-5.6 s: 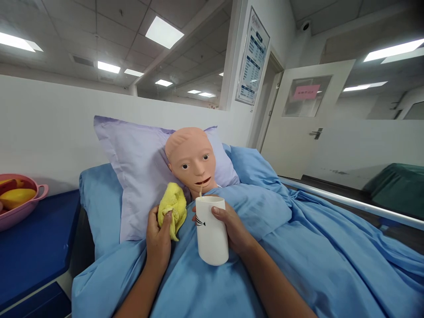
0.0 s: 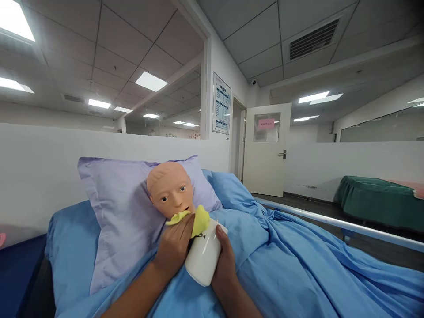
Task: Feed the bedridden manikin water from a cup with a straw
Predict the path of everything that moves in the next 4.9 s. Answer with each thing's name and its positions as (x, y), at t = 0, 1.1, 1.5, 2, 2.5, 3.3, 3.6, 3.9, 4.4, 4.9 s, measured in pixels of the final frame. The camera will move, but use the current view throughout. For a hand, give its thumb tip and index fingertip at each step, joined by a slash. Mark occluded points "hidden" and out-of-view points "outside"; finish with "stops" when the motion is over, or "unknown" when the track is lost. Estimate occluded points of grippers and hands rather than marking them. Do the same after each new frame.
white cup with straw: (205, 254) (204, 255) (203, 256) (190, 265) stops
yellow cloth: (193, 220) (200, 214) (190, 224) (155, 253) (156, 253) (156, 254) (157, 254) (158, 253) (158, 253) (164, 245)
left hand: (189, 231)/(197, 216) (193, 224)/(201, 211) (186, 236)/(191, 223) (154, 263)/(153, 246) (154, 261)/(156, 248) (153, 263)/(156, 249) (154, 264)/(155, 249) (154, 264)/(155, 249) (155, 265)/(157, 250) (153, 256)/(160, 236)
right hand: (216, 225)/(207, 223) (215, 226)/(206, 218) (211, 228)/(205, 225) (193, 248)/(186, 239) (190, 249)/(185, 233) (193, 237)/(186, 236) (191, 237)/(186, 234) (191, 237)/(186, 232) (190, 237)/(185, 234) (196, 246)/(195, 232)

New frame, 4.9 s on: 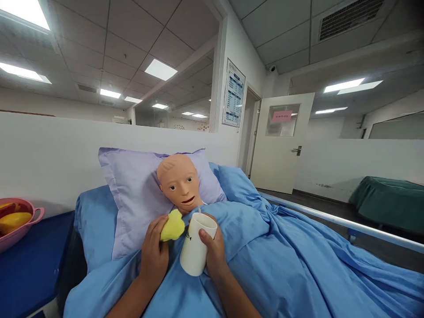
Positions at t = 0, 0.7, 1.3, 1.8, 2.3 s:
white cup with straw: (197, 245) (205, 242) (203, 242) (138, 251) (73, 260)
yellow cloth: (173, 226) (200, 209) (196, 207) (86, 256) outside
left hand: (164, 235)/(169, 219) (191, 214)/(202, 203) (193, 213)/(201, 203) unknown
right hand: (201, 229)/(200, 218) (213, 219)/(210, 213) (212, 219)/(208, 213) unknown

